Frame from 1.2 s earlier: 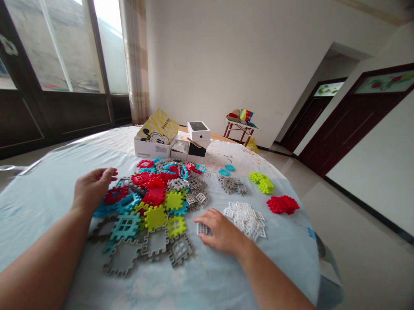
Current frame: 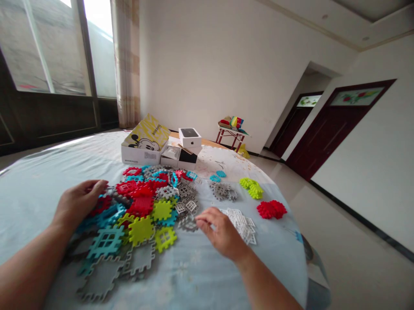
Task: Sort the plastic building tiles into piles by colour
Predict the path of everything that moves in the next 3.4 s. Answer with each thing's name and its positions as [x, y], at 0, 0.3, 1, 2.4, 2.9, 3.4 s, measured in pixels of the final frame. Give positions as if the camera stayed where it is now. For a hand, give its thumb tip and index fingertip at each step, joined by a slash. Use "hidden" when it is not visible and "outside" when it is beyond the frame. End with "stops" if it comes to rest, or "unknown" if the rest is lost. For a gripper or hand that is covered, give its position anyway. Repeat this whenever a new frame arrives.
grey square window tile: [188, 223] [223, 194] hidden hidden hidden hidden
lime green window tile: [166, 239] [166, 239] [166, 239] [252, 186] hidden hidden
right hand: [200, 224]/[195, 222] [229, 192]/[227, 195] [192, 214]/[189, 208] [254, 186]/[255, 184] [250, 177]/[252, 177] [208, 195]/[205, 192]

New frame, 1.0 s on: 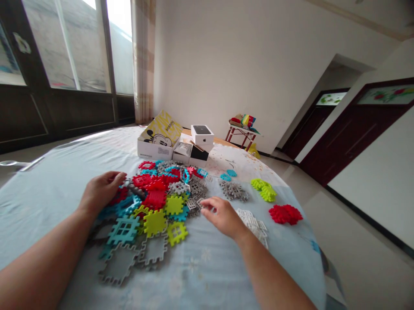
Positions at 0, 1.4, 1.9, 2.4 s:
lime green window tile: [177, 232] [265, 187] hidden hidden
right hand: [203, 211]/[200, 205] [267, 187]/[268, 185] [263, 178]/[264, 177] [219, 192]/[216, 189]

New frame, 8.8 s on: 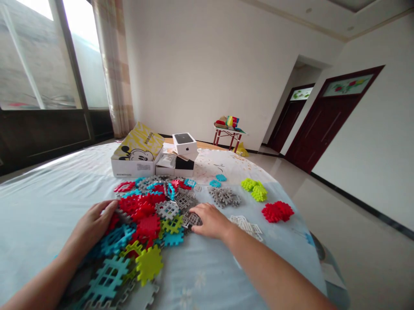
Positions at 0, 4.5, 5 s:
small white window tile: hidden [211, 216] [241, 213]
left hand: [115, 203]/[117, 204] [103, 204]/[108, 206] unknown
right hand: [193, 228]/[188, 212] [212, 221]/[208, 212] [246, 215]/[237, 204]

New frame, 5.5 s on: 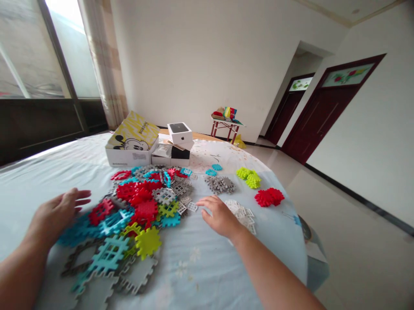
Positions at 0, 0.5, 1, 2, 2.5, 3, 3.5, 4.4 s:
left hand: [80, 192]/[92, 195] [71, 191]/[86, 193] [75, 193]/[91, 197] unknown
right hand: [205, 210]/[196, 204] [194, 217]/[189, 212] [196, 213]/[189, 206] [222, 202]/[216, 198] [222, 203]/[216, 200] [241, 197]/[238, 191] [249, 196]/[247, 191] [238, 196]/[232, 190]

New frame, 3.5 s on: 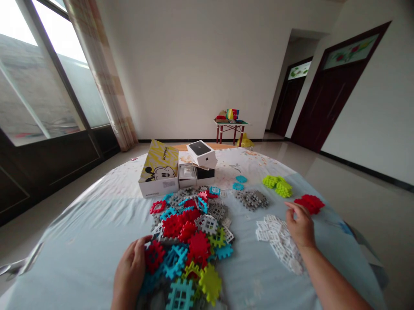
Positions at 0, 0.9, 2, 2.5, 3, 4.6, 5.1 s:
solid red tile: [199, 246] [199, 246] [199, 246] [199, 246] [199, 246] [240, 207] [306, 200]
left hand: [145, 240]/[153, 239] [131, 245]/[138, 244] [137, 242]/[145, 241] stops
right hand: [291, 209]/[286, 203] [285, 214]/[277, 209] [272, 218]/[264, 214] [224, 216]/[221, 214] [237, 210]/[235, 211] [242, 217]/[240, 199] [303, 199]/[307, 190]

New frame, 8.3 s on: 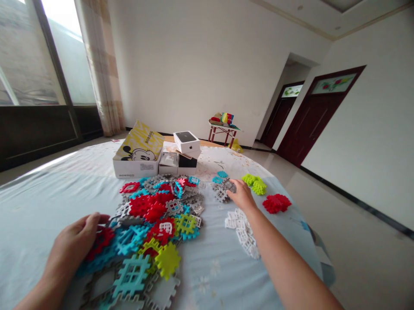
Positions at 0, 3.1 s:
right hand: [228, 191]/[229, 181] [216, 199]/[213, 194]

